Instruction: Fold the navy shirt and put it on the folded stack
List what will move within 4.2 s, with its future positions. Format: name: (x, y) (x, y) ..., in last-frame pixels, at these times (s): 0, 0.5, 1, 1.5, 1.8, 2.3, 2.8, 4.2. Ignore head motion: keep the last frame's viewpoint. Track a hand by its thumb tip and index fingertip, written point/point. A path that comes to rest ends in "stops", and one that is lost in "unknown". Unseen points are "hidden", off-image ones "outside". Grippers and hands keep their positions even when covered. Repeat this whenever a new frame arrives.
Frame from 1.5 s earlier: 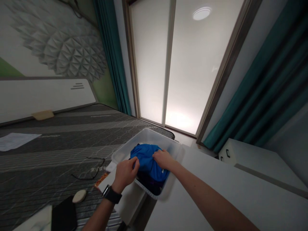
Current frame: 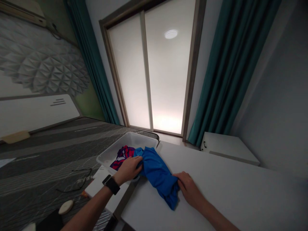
blue T-shirt with chest logos: (158, 175) (158, 171) (177, 182) (207, 177) (212, 182) (216, 190) (214, 190) (212, 178)
left hand: (142, 165)/(143, 164) (171, 186)/(176, 187) (179, 181)/(181, 171) (204, 182)/(207, 172) (199, 177)/(201, 176) (189, 164)/(188, 163) (201, 179)/(203, 168) (191, 175)/(197, 179)
right hand: (178, 179)/(172, 179) (180, 190)/(172, 171) (190, 194)/(186, 182) (218, 186)/(219, 177) (233, 185)/(227, 182) (260, 179)/(252, 177) (242, 181)/(234, 177) (247, 183)/(237, 174)

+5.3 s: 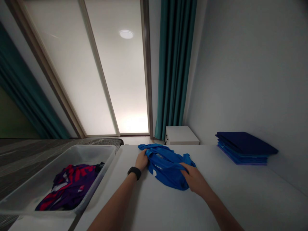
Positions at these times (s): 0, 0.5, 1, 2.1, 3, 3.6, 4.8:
blue T-shirt with chest logos: (167, 167) (169, 158) (160, 147) (159, 161) (160, 172) (160, 173) (161, 177)
left hand: (148, 153)/(151, 152) (150, 149)/(150, 143) (139, 152)/(140, 141) (133, 178)/(136, 165) (140, 204)/(148, 199) (139, 205)/(143, 207) (142, 221)/(147, 203)
right hand: (180, 168)/(175, 167) (173, 176)/(165, 170) (181, 151)/(177, 148) (186, 179)/(178, 170) (195, 201)/(183, 192) (188, 209)/(182, 209) (194, 216)/(191, 220)

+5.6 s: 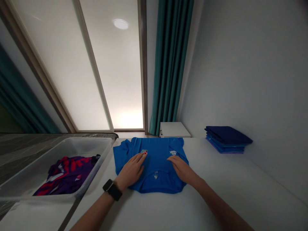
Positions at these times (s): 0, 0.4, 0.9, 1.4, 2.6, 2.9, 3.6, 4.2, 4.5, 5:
blue T-shirt with chest logos: (156, 164) (155, 164) (155, 168) (157, 175) (157, 170) (160, 169) (160, 169) stops
left hand: (144, 166)/(148, 155) (149, 162)/(149, 152) (149, 168)/(148, 157) (149, 177)/(148, 164) (132, 144)/(129, 142) (134, 140)/(133, 142) (131, 147)/(131, 144) (131, 147)/(131, 144) (131, 147)/(129, 143) (135, 140)/(133, 139)
right hand: (173, 163)/(166, 160) (164, 160)/(164, 152) (166, 170)/(165, 158) (169, 182)/(168, 167) (178, 151)/(177, 146) (185, 150)/(183, 147) (193, 153)/(191, 149) (178, 143)/(175, 141) (183, 142)/(185, 140) (185, 137)/(183, 137)

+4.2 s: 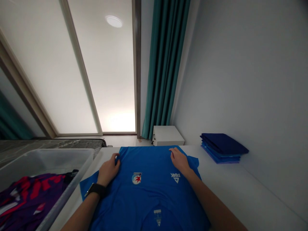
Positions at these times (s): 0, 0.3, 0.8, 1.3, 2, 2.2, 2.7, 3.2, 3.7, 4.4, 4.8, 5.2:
blue T-shirt with chest logos: (153, 185) (153, 183) (154, 182) (155, 180) (154, 180) (155, 179) (150, 180) (160, 180) (152, 183) (150, 182) (153, 183) (153, 182)
left hand: (119, 159)/(118, 155) (118, 159)/(117, 154) (123, 150)/(122, 148) (118, 149)/(121, 149) (120, 152)/(123, 148) (122, 148)/(124, 141) (113, 153)/(114, 148) (127, 157)/(130, 150) (114, 157)/(116, 152) (112, 159)/(114, 155) (117, 160)/(119, 154) (118, 160)/(119, 156)
right hand: (173, 153)/(170, 150) (179, 151)/(180, 148) (180, 146)/(178, 145) (183, 150)/(178, 149) (180, 150)/(175, 148) (182, 145)/(177, 138) (177, 158)/(170, 152) (185, 151)/(184, 146) (186, 156)/(183, 151) (172, 154)/(171, 147) (171, 155)/(175, 150) (157, 156)/(158, 150)

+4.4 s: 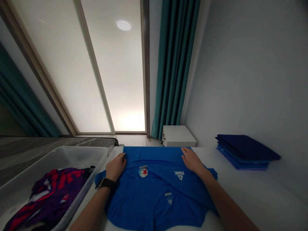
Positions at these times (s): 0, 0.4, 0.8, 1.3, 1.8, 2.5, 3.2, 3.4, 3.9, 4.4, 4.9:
blue T-shirt with chest logos: (161, 184) (164, 184) (164, 184) (165, 181) (169, 182) (161, 183) (162, 188) (163, 188) (161, 191) (162, 194) (162, 198)
left hand: (124, 158)/(126, 154) (129, 159)/(130, 153) (129, 159)/(130, 155) (123, 158)/(122, 155) (142, 153)/(143, 145) (136, 152)/(133, 146) (148, 159)/(146, 150) (156, 169)/(155, 159) (150, 179)/(151, 167) unknown
right hand: (184, 155)/(183, 148) (183, 157)/(187, 152) (168, 157)/(168, 150) (145, 159)/(146, 151) (150, 161)/(151, 152) (169, 153)/(171, 147) (174, 156)/(177, 150) (174, 157)/(178, 151) (177, 162)/(181, 154) (174, 172)/(173, 161) (173, 181)/(172, 167)

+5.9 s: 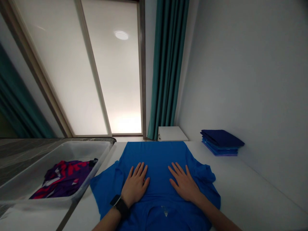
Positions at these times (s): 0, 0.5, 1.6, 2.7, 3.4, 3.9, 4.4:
blue T-shirt with chest logos: (158, 184) (158, 184) (160, 184) (157, 177) (159, 176) (163, 176) (165, 177)
left hand: (149, 178)/(149, 166) (150, 179)/(148, 167) (115, 176)/(117, 167) (96, 184)/(106, 183) (108, 177)/(111, 172) (122, 163)/(128, 157) (123, 166)/(128, 161)
right hand: (169, 178)/(168, 166) (167, 177)/(166, 167) (146, 175)/(146, 165) (103, 179)/(101, 176) (135, 161)/(136, 170) (141, 171)/(134, 169) (148, 170)/(142, 164)

